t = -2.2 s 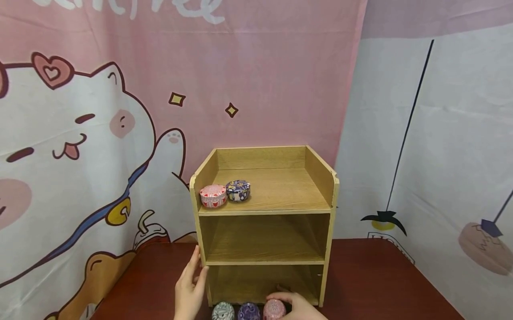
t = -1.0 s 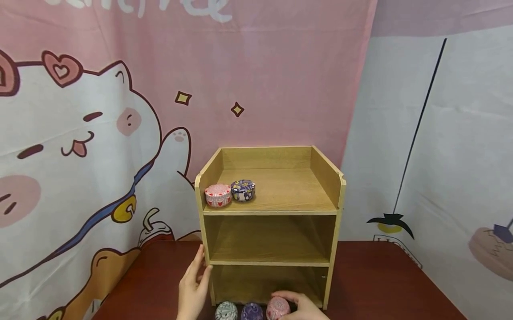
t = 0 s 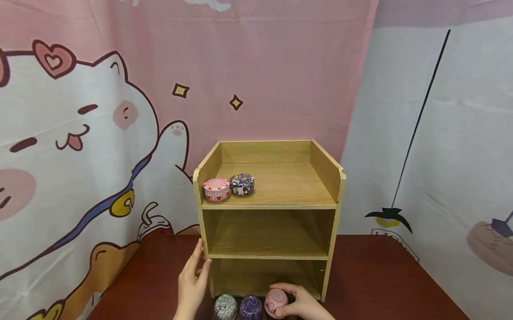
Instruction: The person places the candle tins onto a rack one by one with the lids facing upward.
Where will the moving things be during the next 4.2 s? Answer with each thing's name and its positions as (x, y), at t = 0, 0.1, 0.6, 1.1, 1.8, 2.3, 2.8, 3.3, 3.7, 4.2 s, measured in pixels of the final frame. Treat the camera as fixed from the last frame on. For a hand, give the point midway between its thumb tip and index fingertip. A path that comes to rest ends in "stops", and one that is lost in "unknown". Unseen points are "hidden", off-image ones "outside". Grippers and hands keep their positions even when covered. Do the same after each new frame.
pink candle tin with red hearts: (276, 302) (276, 301) (276, 299) (279, 300) (278, 298) (280, 300) (280, 296) (279, 292) stops

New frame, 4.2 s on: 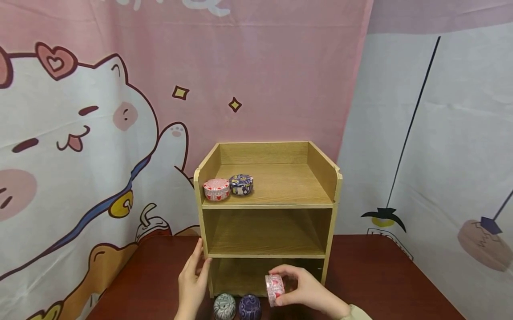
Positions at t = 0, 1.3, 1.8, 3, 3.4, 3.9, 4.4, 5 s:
pink candle tin with red hearts: (275, 290) (274, 287) (274, 285) (270, 269) (268, 265) (269, 264) (271, 265) (273, 264)
right hand: (279, 288) (277, 283) (277, 282) (276, 267) (273, 264) stops

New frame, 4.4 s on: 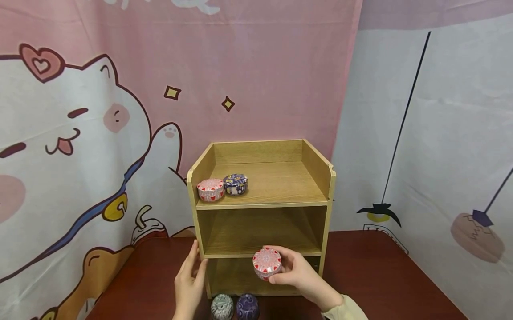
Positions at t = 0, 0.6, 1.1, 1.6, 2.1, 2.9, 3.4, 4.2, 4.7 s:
pink candle tin with red hearts: (267, 264) (269, 263) (270, 261) (271, 257) (271, 249) (276, 232) (274, 218) (270, 195) (267, 193)
right hand: (271, 263) (272, 262) (273, 261) (274, 256) (274, 251) (279, 232) (279, 218) (275, 195) (272, 191)

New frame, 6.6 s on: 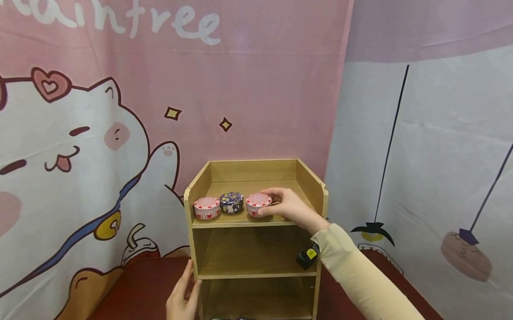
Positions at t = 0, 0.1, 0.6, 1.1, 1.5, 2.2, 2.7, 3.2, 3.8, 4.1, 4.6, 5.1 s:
right hand: (264, 202) (264, 203) (263, 204) (262, 205) (260, 204) (260, 204) (260, 204) (261, 203) (262, 201) (265, 197) (271, 192) (281, 206)

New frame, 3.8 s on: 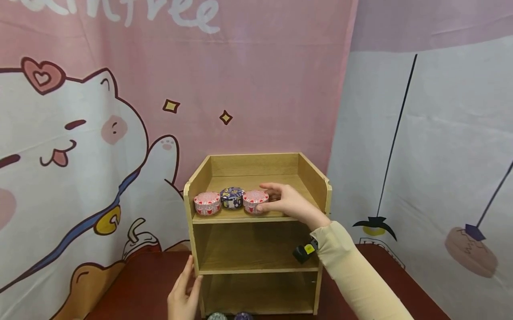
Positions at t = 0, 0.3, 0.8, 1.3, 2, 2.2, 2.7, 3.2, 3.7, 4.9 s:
right hand: (264, 197) (266, 193) (273, 187) (283, 202) (280, 269) (272, 288) (264, 292) (252, 302) (246, 312) outside

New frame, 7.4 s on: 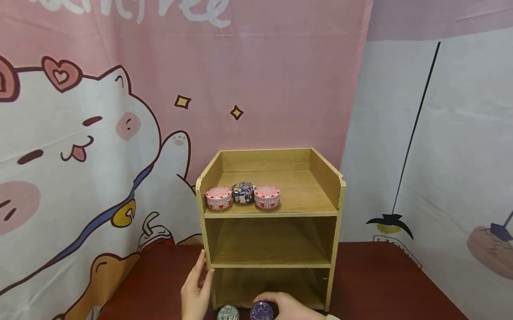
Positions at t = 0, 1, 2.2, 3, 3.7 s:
purple patterned candle tin: (262, 312) (267, 310) (272, 305) (271, 300) (272, 297)
right hand: (263, 315) (269, 313) (273, 308) (273, 300) (272, 296)

